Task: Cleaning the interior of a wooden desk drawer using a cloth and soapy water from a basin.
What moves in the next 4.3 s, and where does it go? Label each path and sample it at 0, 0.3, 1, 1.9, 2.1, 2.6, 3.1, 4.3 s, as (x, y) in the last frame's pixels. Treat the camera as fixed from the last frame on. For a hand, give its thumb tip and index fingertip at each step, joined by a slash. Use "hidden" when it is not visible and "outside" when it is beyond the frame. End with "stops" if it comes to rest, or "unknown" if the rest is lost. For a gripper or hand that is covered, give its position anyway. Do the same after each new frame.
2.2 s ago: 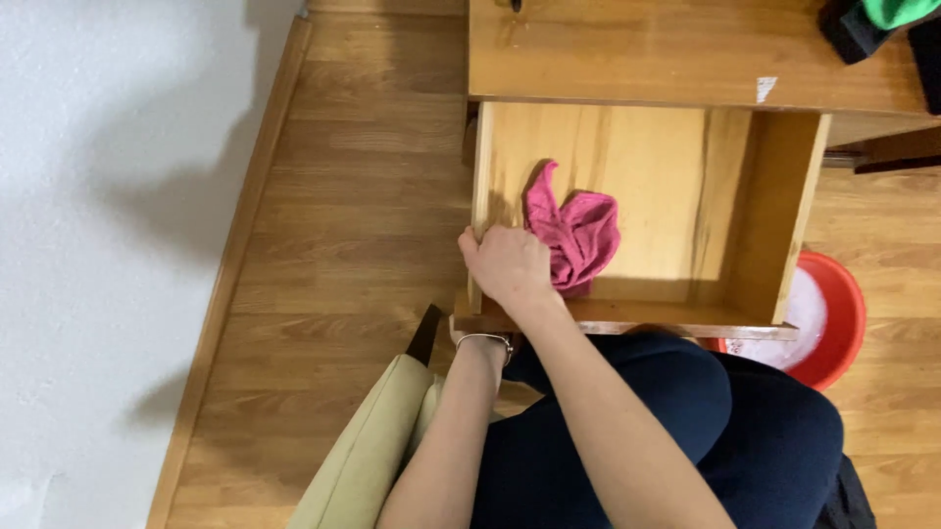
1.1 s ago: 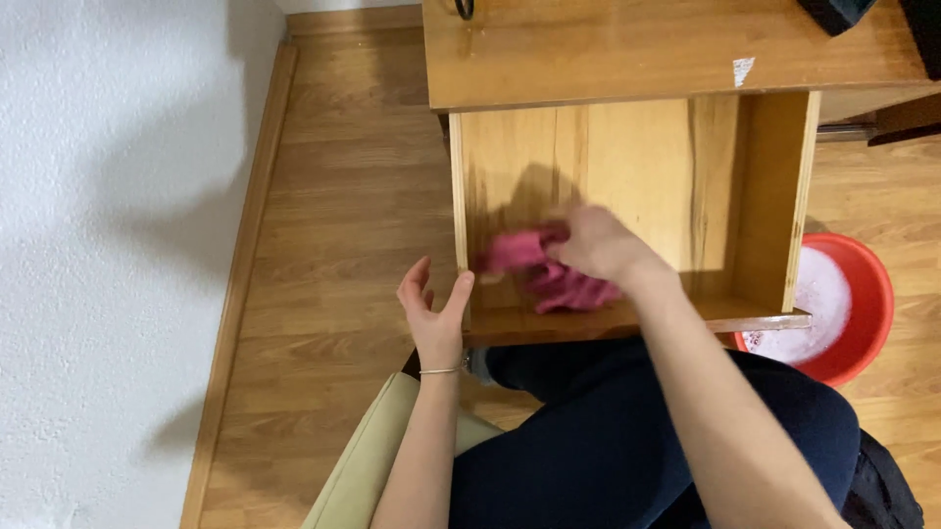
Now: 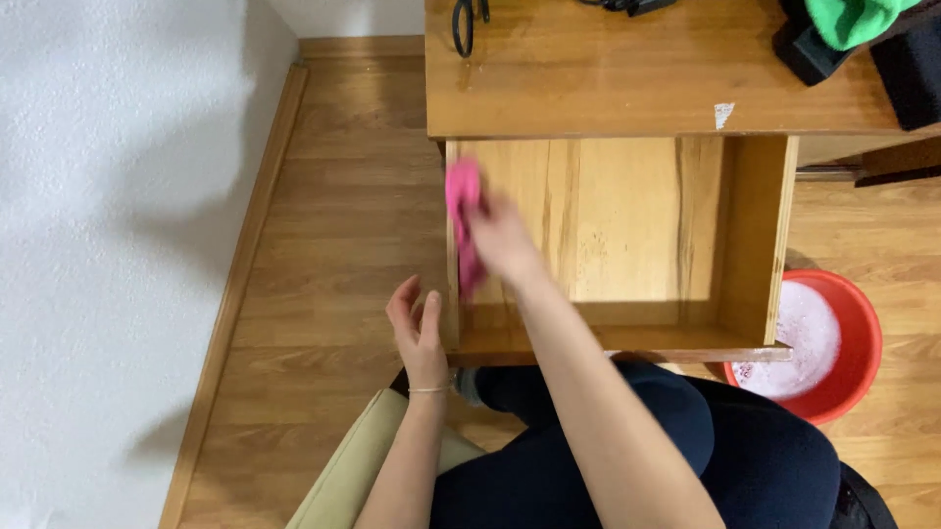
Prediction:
pink cloth: (466, 217) (477, 242) (672, 201) (683, 228) (747, 185) (714, 189) (643, 173) (553, 190)
left hand: (436, 293)/(418, 279) (433, 293)/(418, 279) (544, 327)/(547, 307) (541, 334)/(548, 309) (540, 332)/(545, 311) (537, 335)/(540, 312) (552, 323)/(543, 307) (523, 342)/(531, 305)
right hand: (452, 240)/(456, 224) (460, 277)/(463, 247) (681, 228)/(698, 204) (684, 252)/(701, 236) (765, 210)/(795, 167) (722, 209)/(721, 171) (637, 166)/(645, 139) (526, 210)/(539, 175)

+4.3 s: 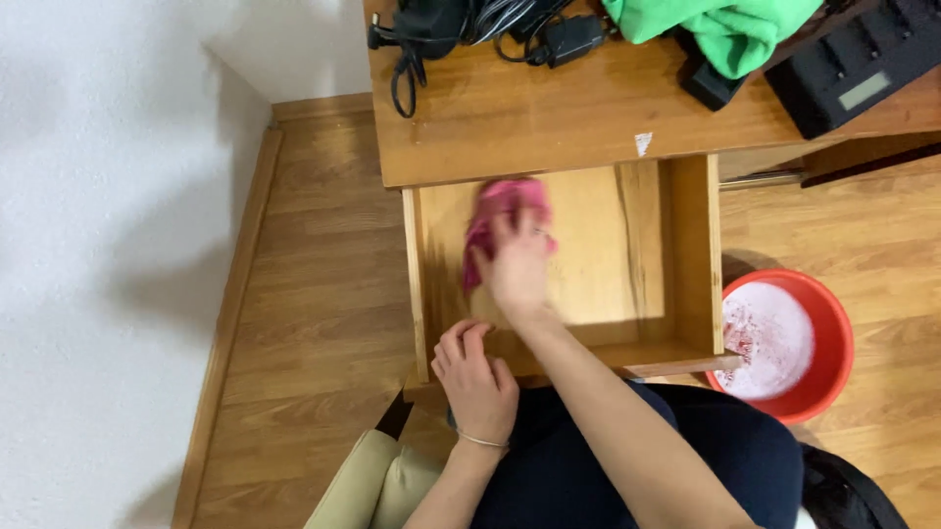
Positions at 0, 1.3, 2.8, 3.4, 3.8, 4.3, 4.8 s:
pink cloth: (503, 223) (529, 340) (699, 387) (507, 278) (647, 270) (546, 298) (645, 295)
left hand: (489, 367)/(492, 332) (481, 356)/(480, 311) (408, 346)/(409, 311) (521, 378)/(508, 354) (558, 403)/(521, 355) (546, 394)/(512, 361) (552, 394)/(517, 360)
right hand: (482, 244)/(489, 211) (556, 343)/(519, 357) (730, 430)/(676, 406) (512, 311)/(501, 288) (650, 290)/(651, 276) (563, 322)/(566, 305) (649, 313)/(662, 290)

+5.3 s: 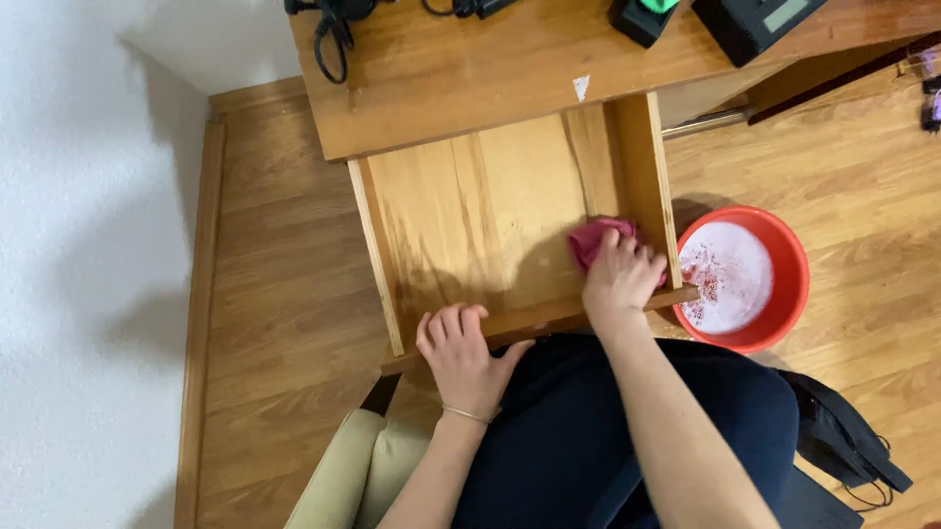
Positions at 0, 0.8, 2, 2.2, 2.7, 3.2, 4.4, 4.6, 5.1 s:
pink cloth: (603, 244) (586, 255) (590, 203) (598, 226) (593, 247) (469, 265) (480, 292) (430, 192) (445, 170)
left hand: (525, 349)/(484, 321) (525, 347)/(485, 317) (525, 351)/(486, 325) (523, 350)/(485, 323) (522, 351)/(485, 328) (521, 357)/(483, 334) (523, 335)/(484, 336) (527, 341)/(488, 342) (522, 340)/(477, 339)
right hand: (616, 255)/(609, 249) (599, 286)/(610, 247) (606, 227)/(604, 202) (598, 256)/(609, 233) (588, 278)/(621, 242) (484, 291)/(485, 258) (491, 302)/(479, 301) (424, 219)/(418, 188) (469, 159)/(459, 143)

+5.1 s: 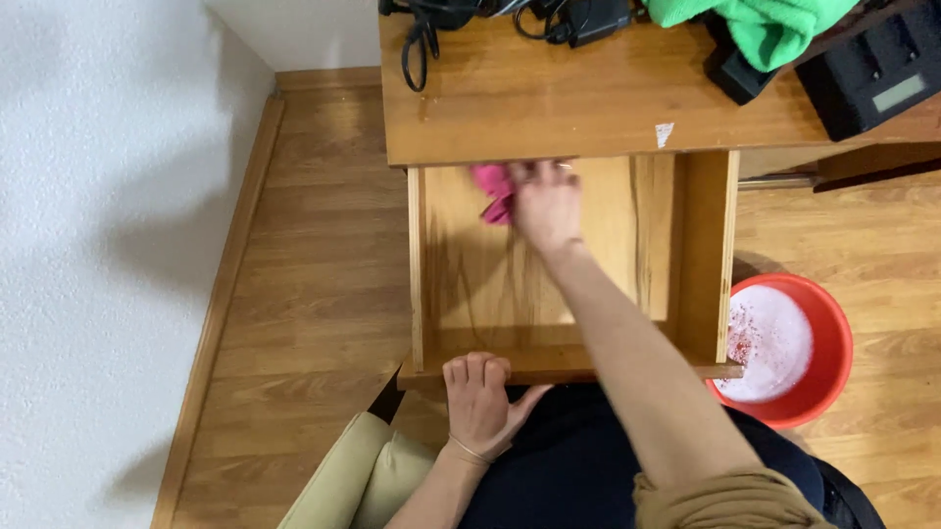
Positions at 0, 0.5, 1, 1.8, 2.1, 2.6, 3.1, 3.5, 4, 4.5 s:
pink cloth: (498, 191) (632, 187) (640, 271) (516, 341) (536, 252) (513, 309) (526, 200) (604, 192) (476, 190) (509, 321)
right hand: (525, 184)/(517, 166) (643, 198)/(685, 172) (642, 285)/(680, 266) (513, 329)/(538, 321) (556, 244)/(575, 232) (531, 326)/(500, 312) (549, 192)/(551, 186) (613, 215)/(618, 214) (483, 197)/(465, 184) (520, 344)/(504, 341)

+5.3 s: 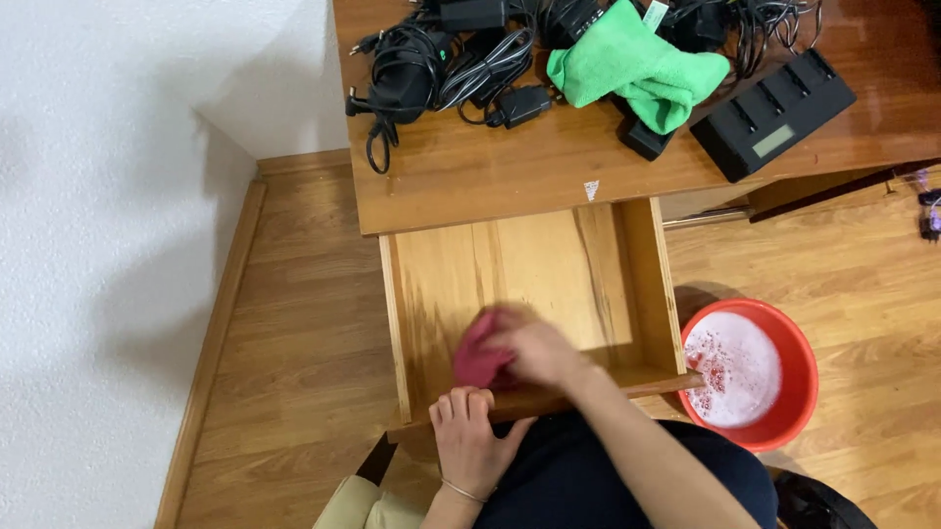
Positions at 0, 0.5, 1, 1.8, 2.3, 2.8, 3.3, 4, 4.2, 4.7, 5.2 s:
pink cloth: (484, 350) (441, 297) (583, 253) (668, 355) (873, 466) (755, 373) (725, 372) (754, 395) (774, 395) (785, 393) (752, 385)
left hand: (534, 413)/(488, 406) (535, 413)/(492, 401) (537, 412)/(490, 406) (539, 426)/(489, 413) (811, 463)/(785, 447) (753, 369)/(744, 360) (713, 382)/(708, 364) (768, 388)/(777, 387) (794, 379)/(771, 375) (805, 382)/(809, 382) (757, 374)/(759, 376)
right hand: (505, 363)/(479, 355) (460, 313)/(443, 308) (583, 270)/(582, 248) (688, 377)/(672, 349) (888, 460)/(869, 455) (751, 404)/(759, 385) (697, 376)/(694, 370) (767, 384)/(752, 383) (804, 380)/(768, 375) (768, 390)/(754, 389) (745, 394)/(734, 400)

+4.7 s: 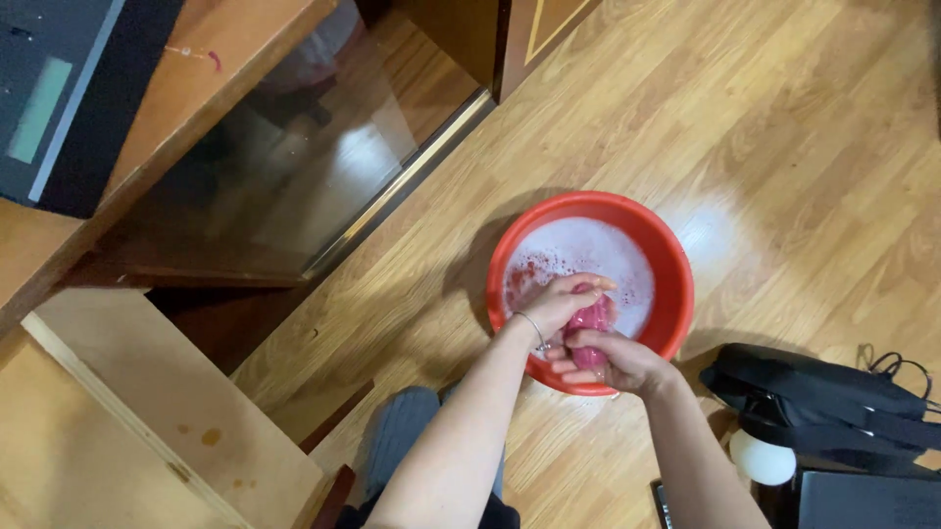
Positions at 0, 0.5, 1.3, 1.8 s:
pink cloth: (590, 326) (584, 310) (615, 320) (639, 327)
left hand: (602, 295)/(613, 287) (580, 294)/(585, 294) (588, 271)/(589, 276) (589, 326)/(560, 273)
right hand: (563, 340)/(557, 342) (579, 330)/(579, 339) (597, 327)/(601, 298) (618, 360)/(632, 368)

